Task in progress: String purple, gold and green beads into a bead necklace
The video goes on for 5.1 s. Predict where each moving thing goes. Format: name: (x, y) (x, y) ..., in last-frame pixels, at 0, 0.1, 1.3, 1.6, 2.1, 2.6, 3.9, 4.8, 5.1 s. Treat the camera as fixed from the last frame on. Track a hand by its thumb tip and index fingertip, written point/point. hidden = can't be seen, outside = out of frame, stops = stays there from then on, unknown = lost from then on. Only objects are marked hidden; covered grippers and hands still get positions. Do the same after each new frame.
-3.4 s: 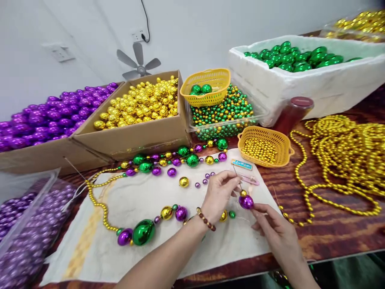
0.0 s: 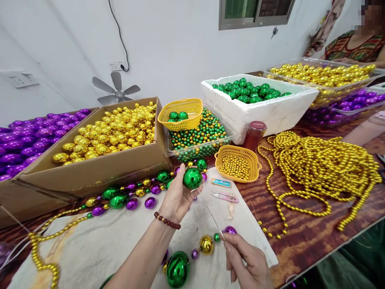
long beading needle: (212, 215) (211, 213) (213, 216) (214, 219) (225, 209) (212, 197) (212, 206) (213, 198) (201, 198)
purple, gold and green bead necklace: (177, 268) (177, 268) (177, 268) (177, 268) (177, 268) (177, 268) (177, 268) (178, 266) (176, 254)
large green bead: (192, 178) (193, 179) (201, 194) (202, 196) (227, 213) (221, 213) (224, 220) (215, 221) (210, 229)
small light purple bead: hidden hidden hidden hidden hidden hidden (193, 185) (211, 210) (205, 221)
left hand: (186, 165)/(194, 168) (187, 166)/(196, 168) (191, 185)/(199, 176) (192, 189)/(201, 180) (220, 202)/(223, 190) (194, 200)/(199, 202) (192, 183)/(197, 181) (202, 186)/(208, 189) (195, 179)/(200, 187)
right hand: (226, 243)/(218, 237) (227, 241)/(218, 238) (224, 231)/(216, 236) (224, 233)/(217, 238) (234, 228)/(228, 231) (231, 225)/(227, 234) (236, 230)/(236, 243) (221, 213)/(215, 207) (210, 209)/(209, 218)

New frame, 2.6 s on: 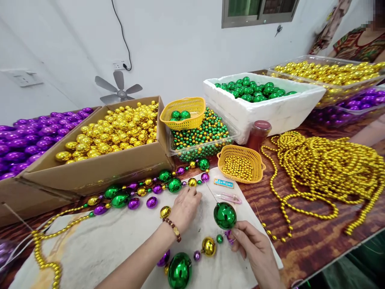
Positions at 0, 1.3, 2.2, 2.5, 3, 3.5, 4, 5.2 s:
long beading needle: (215, 199) (216, 208) (216, 200) (204, 200) (225, 196) (254, 190) (211, 207) (213, 214)
purple, gold and green bead necklace: (179, 270) (179, 270) (181, 269) (179, 256) (173, 187) (185, 258) stops
large green bead: (225, 215) (228, 222) (218, 224) (214, 232) (224, 226) (238, 218) hidden hidden
small light purple bead: hidden (197, 187) (215, 212) (209, 223) (220, 223) (239, 222) (230, 265) (230, 265)
medium gold bead: hidden hidden hidden hidden hidden hidden (190, 178) (199, 189)
medium purple bead: (230, 235) (230, 235) (230, 235) (228, 232) (226, 228) (224, 225) (228, 225) (228, 225)
left hand: (197, 201)/(201, 204) (195, 184)/(201, 182) (206, 188)/(211, 191) (199, 181)/(204, 188) (158, 131)/(156, 129) (156, 122)/(154, 116) (183, 172)/(190, 174) (194, 188)/(200, 175)
right hand: (235, 228)/(231, 237) (240, 233)/(241, 247) (225, 215)/(218, 209) (213, 211)/(212, 220) unknown

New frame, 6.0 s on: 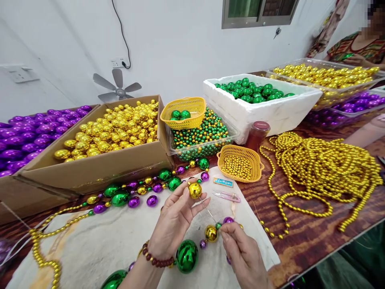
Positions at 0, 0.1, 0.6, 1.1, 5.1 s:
long beading needle: (210, 214) (211, 214) (209, 212) (208, 198) hidden
purple, gold and green bead necklace: (186, 255) (186, 255) (186, 255) (186, 255) (187, 242)
medium gold bead: (195, 190) (196, 192) (195, 190) (212, 206) (217, 217)
left hand: (190, 189)/(195, 180) (193, 190)/(196, 179) (190, 189)/(196, 180) (210, 204)/(215, 192) (232, 224)/(222, 224)
right hand: (225, 232)/(221, 241) (225, 233)/(221, 240) (225, 231)/(221, 237) (223, 224)/(217, 225) unknown

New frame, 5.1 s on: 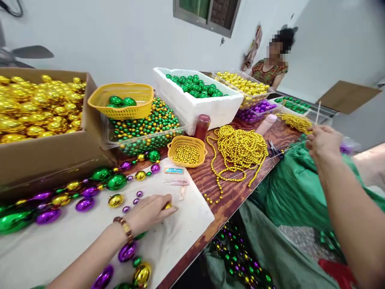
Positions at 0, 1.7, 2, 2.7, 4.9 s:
medium gold bead: (167, 206) (163, 232) stops
large green bead: hidden (129, 104) (126, 107) (117, 98) (98, 107)
left hand: (176, 206)/(169, 210) (132, 109)/(127, 109) (136, 108)/(129, 107) (122, 100)/(117, 95) (100, 214)/(107, 215)

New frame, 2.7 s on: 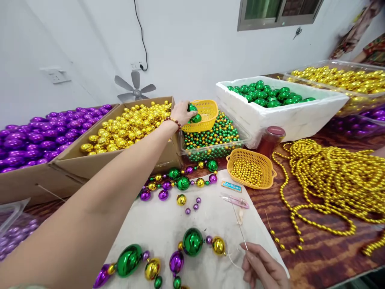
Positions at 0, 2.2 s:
large green bead: (192, 110) (180, 118)
left hand: (196, 111)/(192, 107) (174, 204)/(177, 207)

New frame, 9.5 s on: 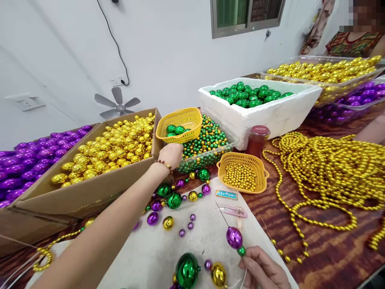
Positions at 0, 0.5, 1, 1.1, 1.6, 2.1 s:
long beading needle: hidden hidden hidden (219, 219) (214, 222) (214, 226)
small gold bead: hidden hidden (194, 169) (196, 184) (194, 201) (202, 212)

